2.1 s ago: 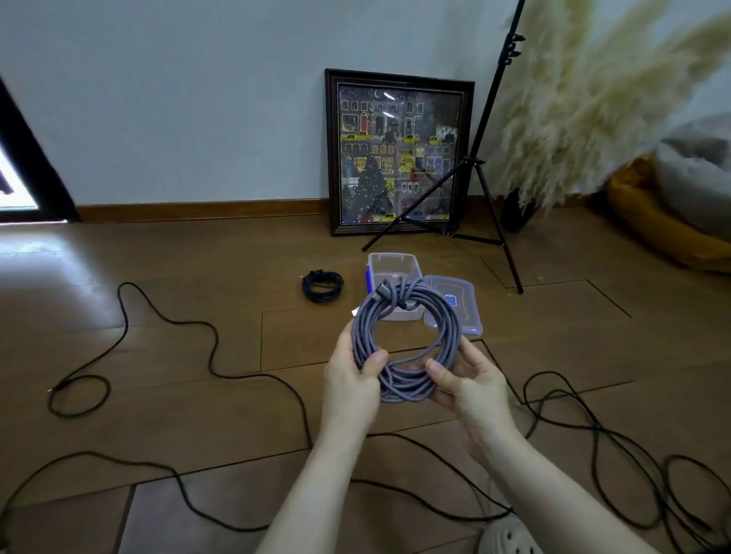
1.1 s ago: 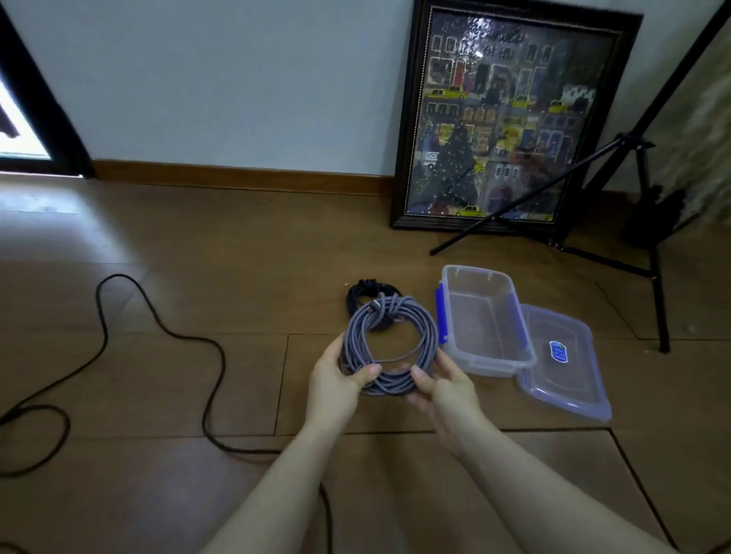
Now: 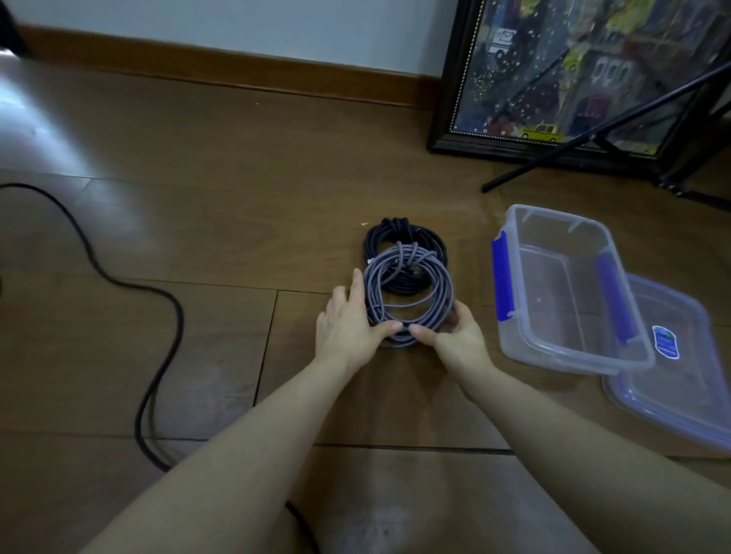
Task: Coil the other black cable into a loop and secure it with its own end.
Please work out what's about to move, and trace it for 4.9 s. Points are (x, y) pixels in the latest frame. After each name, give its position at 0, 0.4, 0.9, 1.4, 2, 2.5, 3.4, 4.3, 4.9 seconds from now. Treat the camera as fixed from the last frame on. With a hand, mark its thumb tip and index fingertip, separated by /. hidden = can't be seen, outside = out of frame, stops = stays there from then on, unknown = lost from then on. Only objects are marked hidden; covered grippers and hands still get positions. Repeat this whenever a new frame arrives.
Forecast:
long black cable: (172, 352) (172, 352) (172, 352) (191, 435) (540, 534) hidden hidden hidden hidden
left hand: (400, 317)/(353, 263) (350, 331)/(313, 278) (137, 394)/(120, 332) (149, 455)/(166, 401) unknown
right hand: (409, 329)/(441, 298) (410, 346)/(442, 318) (292, 415)/(311, 359) (173, 459)/(161, 450) unknown

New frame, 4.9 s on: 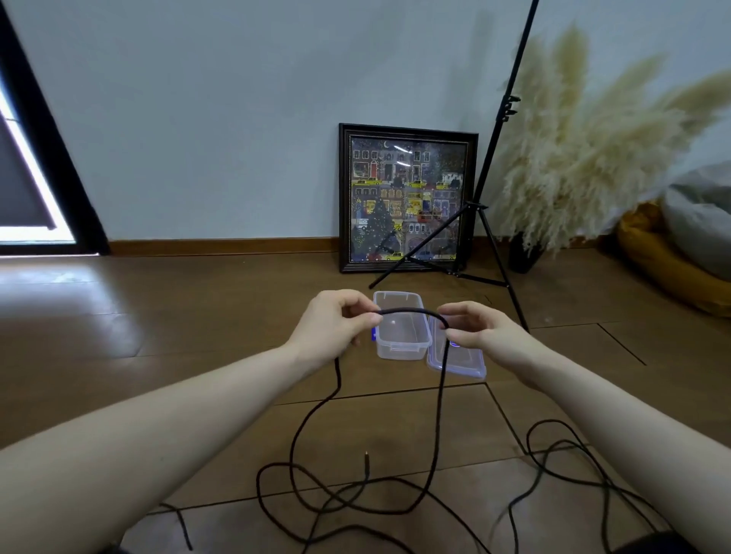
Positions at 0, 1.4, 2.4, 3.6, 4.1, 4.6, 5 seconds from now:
long black cable: (411, 310) (389, 337) (395, 343) (409, 325) (413, 303) (414, 299) (392, 299)
left hand: (379, 316)/(379, 317) (390, 340)/(387, 341) (384, 344)/(384, 342) (385, 322)/(380, 335) (380, 337)/(381, 347) (362, 315)/(358, 339) (312, 287)/(321, 305)
right hand: (448, 335)/(437, 312) (391, 330)/(392, 339) (399, 339)/(392, 329) (416, 336)/(416, 304) (420, 314)/(435, 319) (455, 296)/(453, 298) (430, 315)/(452, 351)

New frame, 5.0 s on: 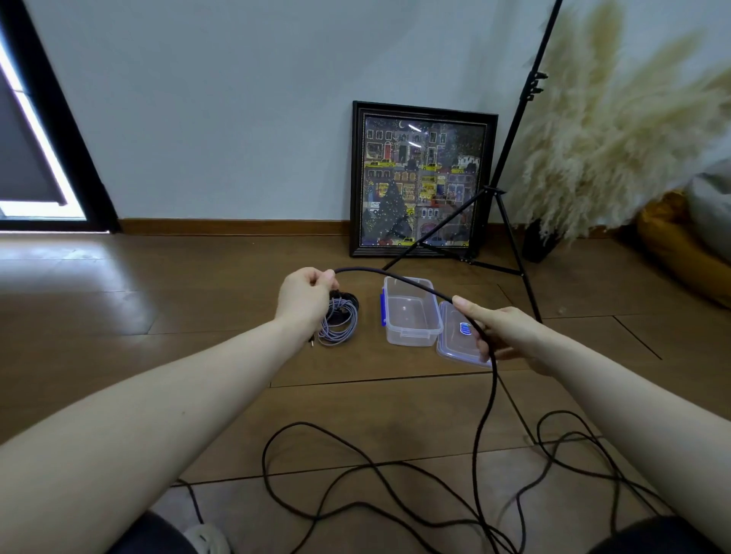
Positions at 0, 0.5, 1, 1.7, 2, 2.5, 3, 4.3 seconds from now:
long black cable: (411, 282) (418, 311) (388, 369) (419, 312) (391, 348) (402, 342) (408, 331) (413, 345)
left hand: (327, 268)/(336, 286) (355, 276)/(355, 287) (388, 290)/(389, 321) (383, 285)/(397, 312) (411, 311)/(411, 343) (398, 304)/(408, 338) (388, 299)/(381, 328) (418, 319)/(432, 337)
right hand: (450, 300)/(472, 338) (469, 309)/(480, 314) (414, 346)/(407, 348) (438, 313)/(440, 323) (408, 333)/(417, 335) (423, 319)/(421, 352) (434, 313)/(432, 332) (442, 326)/(423, 330)

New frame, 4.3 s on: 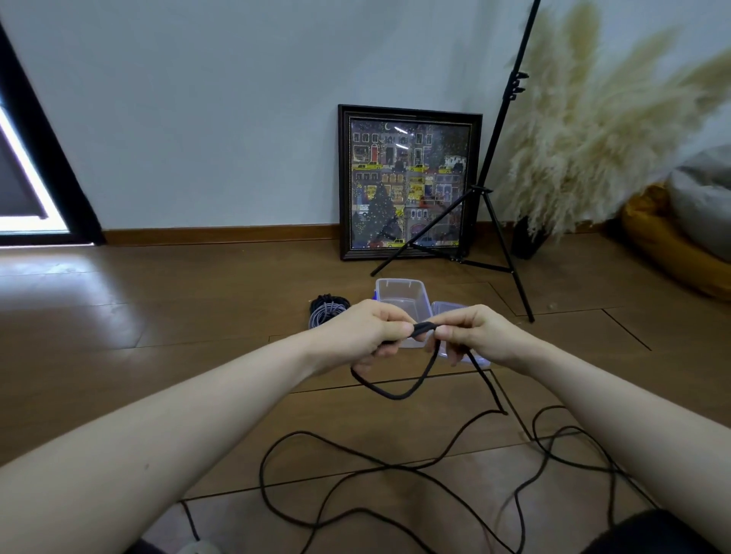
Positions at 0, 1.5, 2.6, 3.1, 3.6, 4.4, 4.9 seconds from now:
long black cable: (405, 348) (378, 312) (389, 344) (391, 352) (400, 346) (393, 349) (407, 341)
left hand: (409, 323)/(424, 340) (314, 278)/(331, 290) (391, 303)/(400, 320) (399, 299)/(389, 325) (399, 290)/(404, 302) (391, 291)/(374, 316) (402, 289)/(406, 309)
right hand: (434, 328)/(415, 333) (463, 319)/(461, 320) (405, 334)/(420, 329) (413, 317)/(411, 329) (424, 297)/(428, 318) (420, 296)/(419, 320) (434, 286)/(433, 310)

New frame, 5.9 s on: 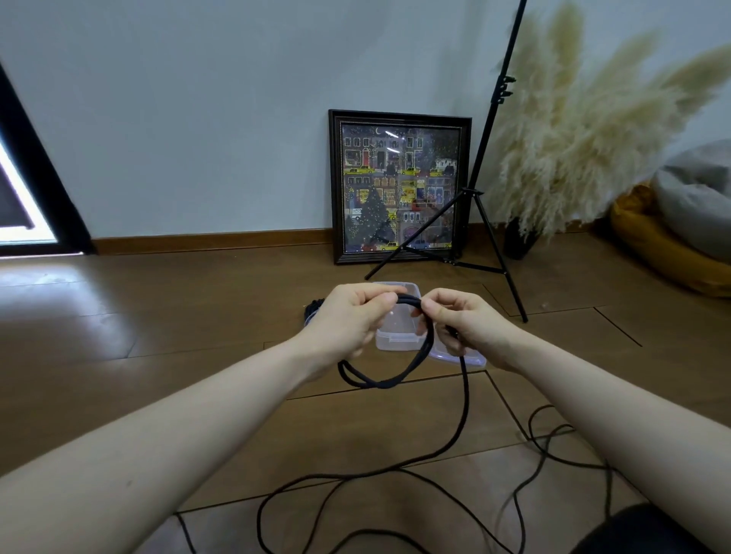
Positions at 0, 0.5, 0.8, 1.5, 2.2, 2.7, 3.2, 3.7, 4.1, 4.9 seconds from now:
long black cable: (389, 343) (342, 305) (325, 289) (297, 298) (342, 318) (368, 358) (383, 359) (400, 360) (396, 349) (397, 348)
left hand: (389, 294)/(407, 290) (316, 265)/(333, 259) (283, 259)/(299, 253) (257, 271)/(275, 270) (333, 280)/(341, 279) (373, 297)/(388, 301) (391, 304)/(406, 309) (402, 306)/(413, 295) (394, 284)/(401, 290) (391, 289)/(411, 287)
right hand: (419, 302)/(414, 316) (424, 341)/(441, 356) (449, 302)/(472, 357) (493, 280)/(493, 279) (436, 320)/(424, 327) (379, 328)/(385, 320) (414, 310)/(422, 309) (413, 291)/(421, 330) (419, 283)/(415, 321) (421, 287)/(422, 321)

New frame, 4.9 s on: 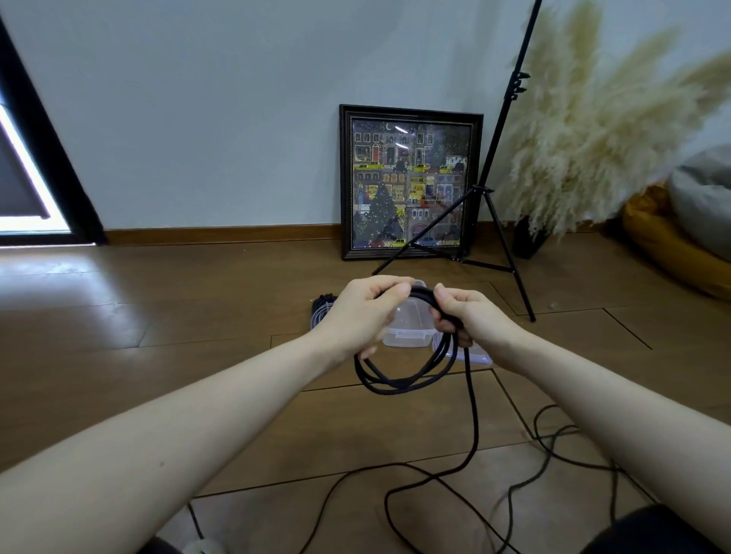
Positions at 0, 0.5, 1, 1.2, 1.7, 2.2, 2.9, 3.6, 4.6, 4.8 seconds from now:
long black cable: (407, 342) (394, 324) (340, 296) (330, 291) (314, 297) (345, 317) (383, 355) (397, 334) (397, 332) (402, 329)
left hand: (403, 283)/(422, 282) (383, 265)/(398, 265) (291, 249)/(305, 246) (284, 249)/(296, 244) (268, 250)/(278, 245) (327, 267)/(332, 264) (395, 290)/(402, 294) (377, 266)/(397, 274) (384, 265)/(386, 271) (391, 266)/(393, 275)
right hand: (432, 282)/(432, 316) (418, 339)/(418, 337) (463, 336)/(482, 357) (472, 313)/(504, 354) (509, 304)/(502, 300) (465, 314)/(453, 317) (385, 326)/(388, 316) (441, 294)/(431, 330) (428, 281)/(420, 313) (426, 282)/(430, 305)

